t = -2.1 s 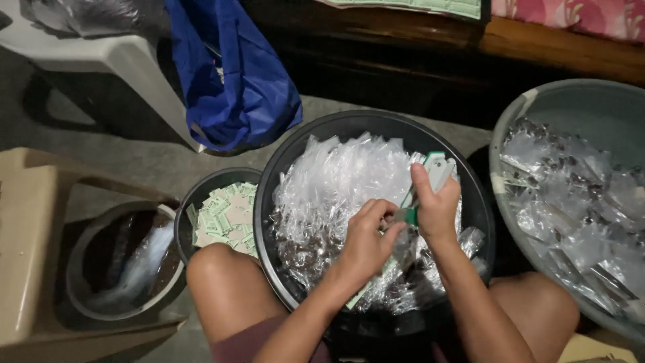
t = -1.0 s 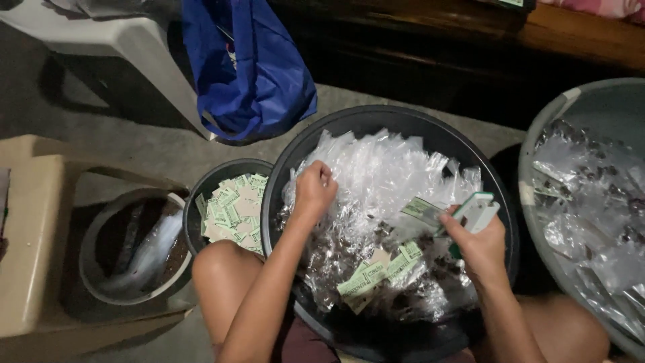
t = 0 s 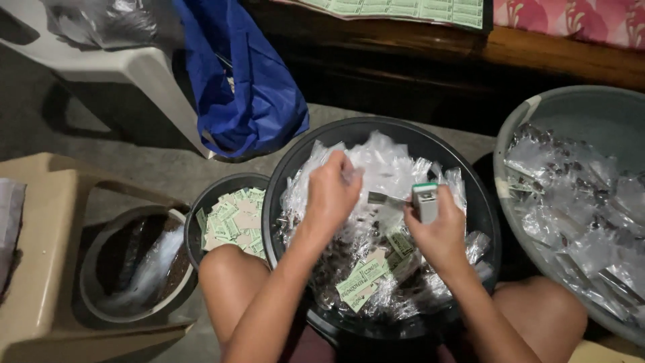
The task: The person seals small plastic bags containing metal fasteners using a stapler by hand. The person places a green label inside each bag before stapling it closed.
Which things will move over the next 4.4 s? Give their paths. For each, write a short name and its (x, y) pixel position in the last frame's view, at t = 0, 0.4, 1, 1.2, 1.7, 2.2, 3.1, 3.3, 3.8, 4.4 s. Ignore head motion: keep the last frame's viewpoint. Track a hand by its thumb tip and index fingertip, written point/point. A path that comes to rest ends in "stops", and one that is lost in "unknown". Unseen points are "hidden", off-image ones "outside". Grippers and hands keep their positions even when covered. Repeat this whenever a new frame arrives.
green and white stapler: (426, 202) (473, 188) (483, 184) (472, 175) (468, 177) (452, 208) (435, 185) (443, 176) (466, 189) (464, 192)
clear fastener bags with green label: (387, 207) (412, 190) (413, 201) (413, 204) (383, 210) (409, 208) (385, 185) (390, 177) (407, 189) (403, 205)
left hand: (360, 175)/(349, 175) (415, 201)/(395, 157) (395, 196)/(387, 183) (402, 203)/(400, 196) (375, 209)/(371, 196) (325, 176)/(318, 164) (359, 157)/(364, 147) (388, 203)/(400, 188) (422, 196)/(423, 179) (425, 217)/(425, 191)
right hand: (399, 211)/(413, 199) (435, 191)/(450, 178) (444, 181)/(465, 171) (448, 161)/(447, 166) (442, 161)/(441, 171) (422, 214)/(440, 206) (398, 189)/(411, 181) (407, 180)/(422, 170) (423, 198)/(444, 186) (422, 201)/(444, 189)

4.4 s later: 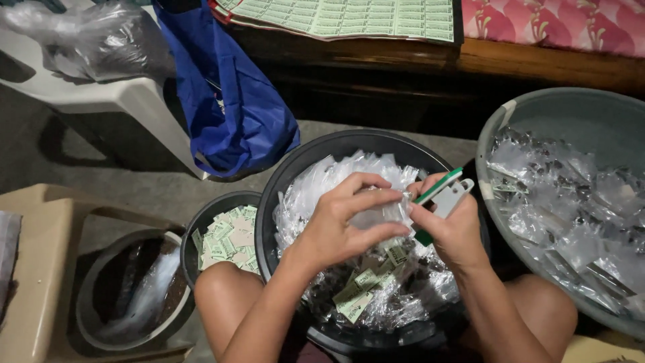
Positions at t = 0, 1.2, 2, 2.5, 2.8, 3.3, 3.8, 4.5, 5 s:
green and white stapler: (441, 196) (421, 175) (410, 174) (442, 187) (426, 208) (400, 224) (423, 217) (444, 202) outside
clear fastener bags with green label: (385, 212) (382, 221) (386, 221) (376, 218) (378, 218) (372, 219) (380, 224) (410, 236) (640, 144)
left hand: (403, 222)/(402, 197) (392, 224)/(381, 211) (399, 224)/(384, 215) (374, 218)/(355, 209) (383, 222)/(366, 206) (363, 218)/(360, 203) (356, 195)/(344, 149) (400, 264)/(395, 250) (359, 270)/(368, 257)
right hand: (404, 206)/(423, 193) (402, 162)/(410, 181) (391, 162)/(397, 178) (406, 196)/(420, 191) (393, 218)/(406, 209) (389, 236)/(394, 221) (395, 230)/(409, 223) (423, 220)/(434, 201) outside

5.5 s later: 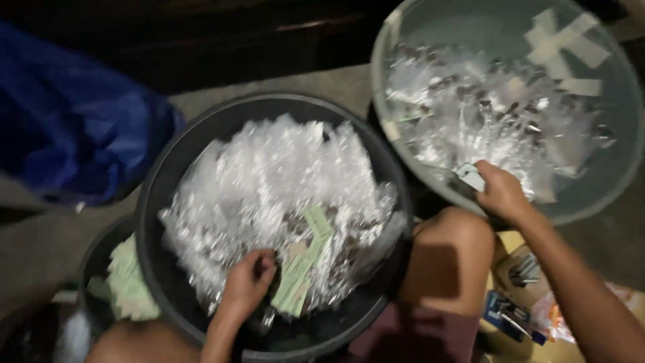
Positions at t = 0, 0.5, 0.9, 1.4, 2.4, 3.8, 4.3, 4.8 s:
green and white stapler: (471, 177) (462, 162) (381, 205) (342, 206) (309, 169) (308, 178) (347, 184) (343, 182)
clear fastener bags with green label: hidden hidden (281, 270) (319, 222) (266, 189) (301, 244) (309, 210) (306, 206)
left hand: (270, 273)/(272, 255) (289, 287)/(273, 266) (269, 269)/(269, 260) (265, 216)/(270, 207) (245, 205)/(238, 197) (310, 243)/(298, 234) (237, 188)/(231, 189) (216, 181)/(216, 181)
right hand: (483, 191)/(478, 172) (453, 183)/(455, 162) (366, 224)/(371, 204) (325, 234)/(332, 203) (274, 187)/(289, 172) (291, 173)/(298, 179) (320, 200)/(332, 186) (315, 198)/(327, 185)

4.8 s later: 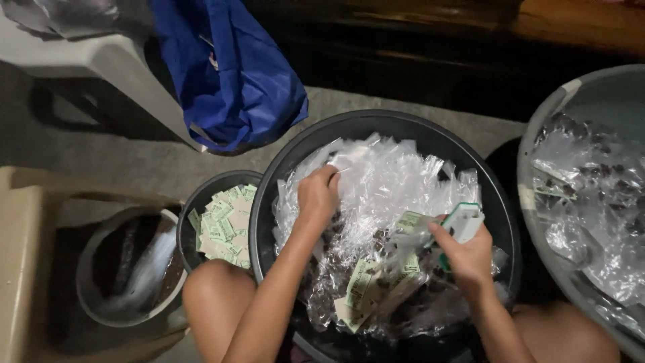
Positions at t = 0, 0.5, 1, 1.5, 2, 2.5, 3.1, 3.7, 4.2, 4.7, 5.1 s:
green and white stapler: (462, 225) (452, 222) (501, 252) (516, 256) (430, 229) (479, 239) (485, 234) (477, 229) (497, 262) (481, 255) (459, 217)
clear fastener bags with green label: (413, 231) (407, 223) (428, 261) (411, 266) (402, 274) (435, 239) (422, 229) (431, 245) (423, 289) (398, 262) (412, 280)
left hand: (339, 175)/(337, 174) (388, 210)/(391, 207) (412, 254)/(426, 251) (398, 259)/(391, 244) (393, 274)/(400, 265) (386, 187)/(387, 184) (370, 170)/(360, 168) (433, 246)/(414, 243) (426, 272)/(442, 283) (408, 268)/(396, 230) (417, 271)/(411, 257)
right hand: (426, 228)/(442, 221) (427, 216)/(443, 211) (446, 254)/(466, 241) (475, 233)/(491, 236) (415, 222)/(413, 237) (457, 249)/(462, 230) (455, 240)/(462, 230) (427, 227)/(451, 221) (439, 270)/(467, 258) (432, 260)/(448, 255) (436, 200)/(441, 224)

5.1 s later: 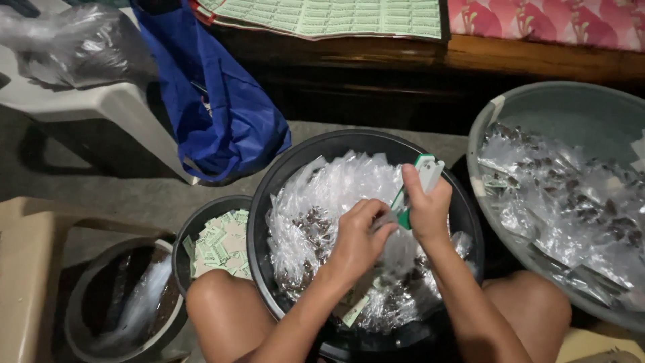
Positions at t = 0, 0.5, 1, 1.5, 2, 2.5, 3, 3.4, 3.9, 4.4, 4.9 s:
green and white stapler: (422, 180) (419, 184) (425, 183) (415, 183) (427, 213) (416, 216) (423, 219) (419, 218) (430, 221) (450, 203) (624, 90)
clear fastener bags with green label: (393, 234) (393, 235) (396, 235) (398, 241) (387, 224) (384, 222) (387, 225) (389, 238) (392, 241) (409, 243) (572, 111)
left hand: (396, 227)/(390, 215) (391, 229)/(384, 221) (393, 225)/(386, 216) (396, 231)/(391, 221) (377, 217)/(361, 209) (361, 221)/(362, 210) (404, 243)/(381, 195) (390, 213)/(376, 188) (384, 239)/(392, 213) (398, 278)/(396, 265) (358, 275)/(360, 260)
right hand: (404, 169)/(410, 189) (402, 171)/(408, 190) (406, 173)/(414, 183) (400, 170)/(404, 185) (397, 222)/(413, 215) (402, 230)/(411, 212) (397, 230)/(411, 223) (398, 233)/(411, 222) (411, 236)/(419, 227) (432, 225)/(441, 208) (618, 99)/(634, 75)

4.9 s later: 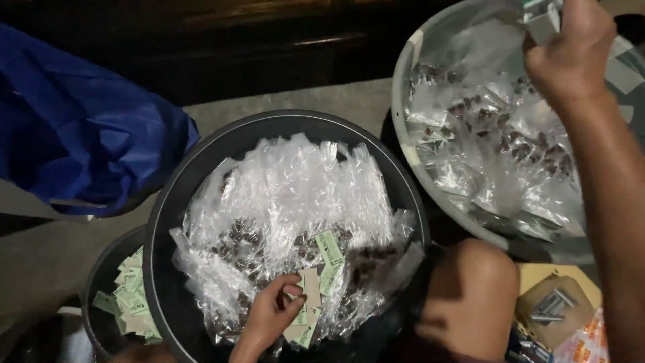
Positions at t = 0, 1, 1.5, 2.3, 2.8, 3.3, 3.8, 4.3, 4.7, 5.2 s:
green and white stapler: (542, 18) (414, 194) (359, 240) (352, 233) (362, 242) (352, 247) (370, 260) (338, 231) (345, 229) (326, 241)
clear fastener bags with green label: hidden hidden hidden (317, 252) (309, 261) (290, 260) (315, 298) (307, 289) (318, 282) (290, 272)
left hand: (300, 304)/(299, 283) (297, 291)/(276, 276) (297, 293)/(292, 287) (207, 269)/(194, 263) (246, 233)/(229, 237) (308, 328)/(282, 323) (306, 310)/(313, 307) (308, 289)/(298, 282) (326, 282)/(318, 276) (298, 279)/(286, 261)
right hand: (538, 30)/outside (399, 207)/(403, 190) (341, 257)/(349, 244) (327, 256)/(340, 236) (327, 261)/(343, 247) (308, 257)/(330, 249) (324, 281)/(345, 263) (324, 221)/(331, 233) (325, 222)/(337, 229) (299, 267)/(314, 247)

